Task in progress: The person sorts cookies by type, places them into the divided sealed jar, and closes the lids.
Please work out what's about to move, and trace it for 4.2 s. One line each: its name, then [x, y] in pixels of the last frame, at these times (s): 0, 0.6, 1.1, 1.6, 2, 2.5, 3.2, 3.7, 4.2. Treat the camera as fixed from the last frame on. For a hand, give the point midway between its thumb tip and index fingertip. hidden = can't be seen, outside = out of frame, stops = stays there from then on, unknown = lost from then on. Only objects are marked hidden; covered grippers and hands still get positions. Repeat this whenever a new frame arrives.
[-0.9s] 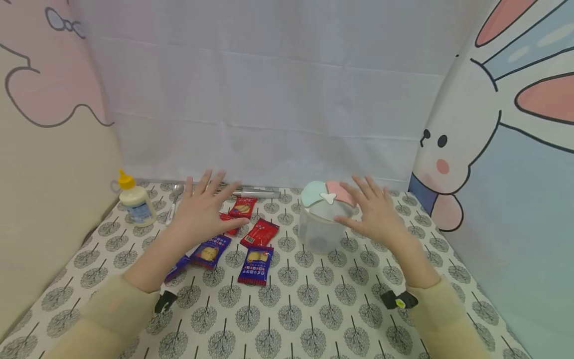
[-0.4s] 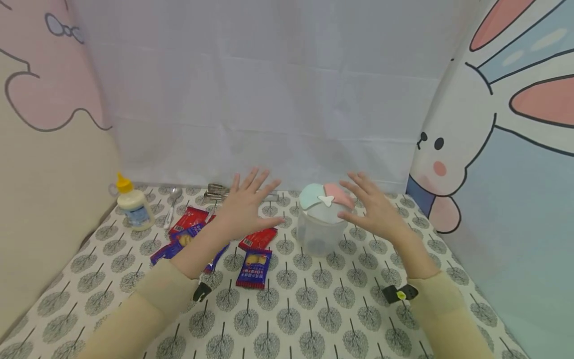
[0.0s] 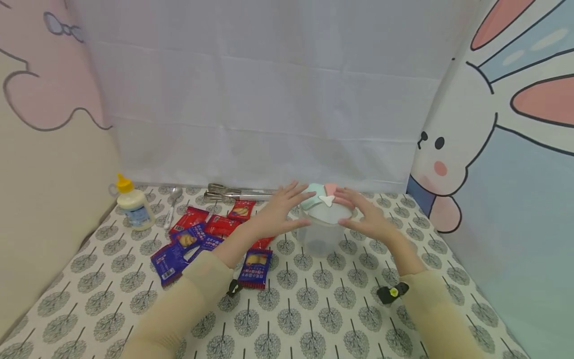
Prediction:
blue cookie packet: [255, 268] [255, 268] [255, 268] [255, 268] [255, 268] [255, 268] [254, 267] [260, 246] [282, 209]
left hand: [311, 207] [319, 210] [317, 200] [315, 194] [296, 200] [263, 251] [260, 261] [263, 233] [281, 198]

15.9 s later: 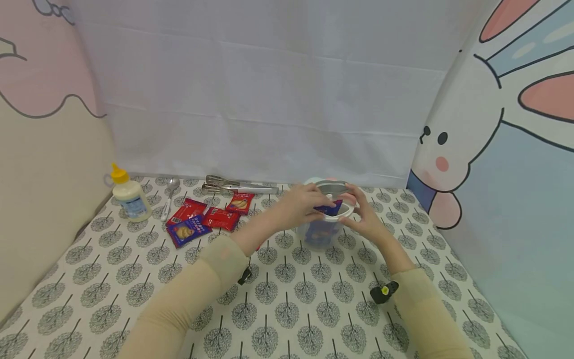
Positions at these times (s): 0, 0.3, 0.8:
left hand: [328, 214] [324, 219] [282, 199]

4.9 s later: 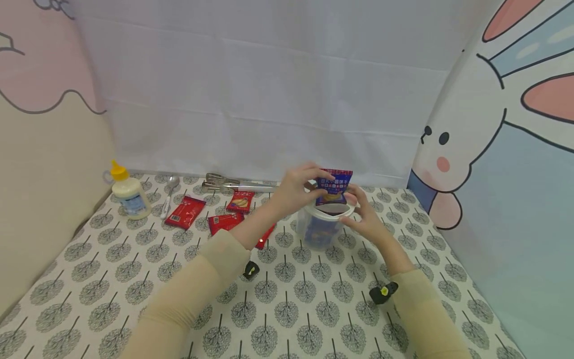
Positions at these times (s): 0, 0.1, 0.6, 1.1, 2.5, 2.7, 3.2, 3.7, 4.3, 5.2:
blue cookie packet: [333, 188] [333, 194] [332, 211] [330, 216] hidden hidden hidden hidden hidden hidden
left hand: [329, 186] [329, 191] [324, 216] [324, 218] [321, 213] [319, 212] [314, 199] [313, 199] [312, 208] [308, 200]
right hand: [343, 201] [342, 201] [342, 202] [342, 202] [340, 216] [337, 216] [324, 215] [326, 209] [341, 208] [333, 202]

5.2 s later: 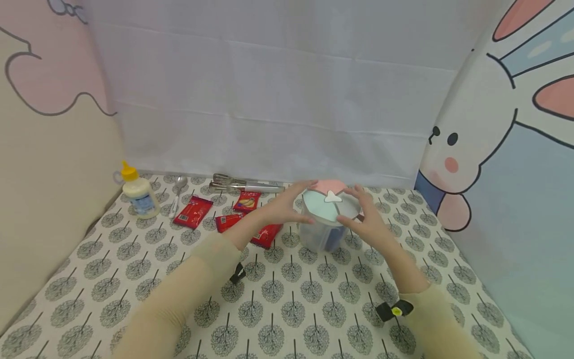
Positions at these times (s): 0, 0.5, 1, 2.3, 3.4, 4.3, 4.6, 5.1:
red cookie packet: [267, 234] [267, 234] [267, 234] [267, 234] [267, 234] [266, 231] [265, 230] [273, 215]
left hand: [314, 201] [318, 202] [317, 207] [326, 213] [318, 194] [267, 227] [268, 227] [275, 212]

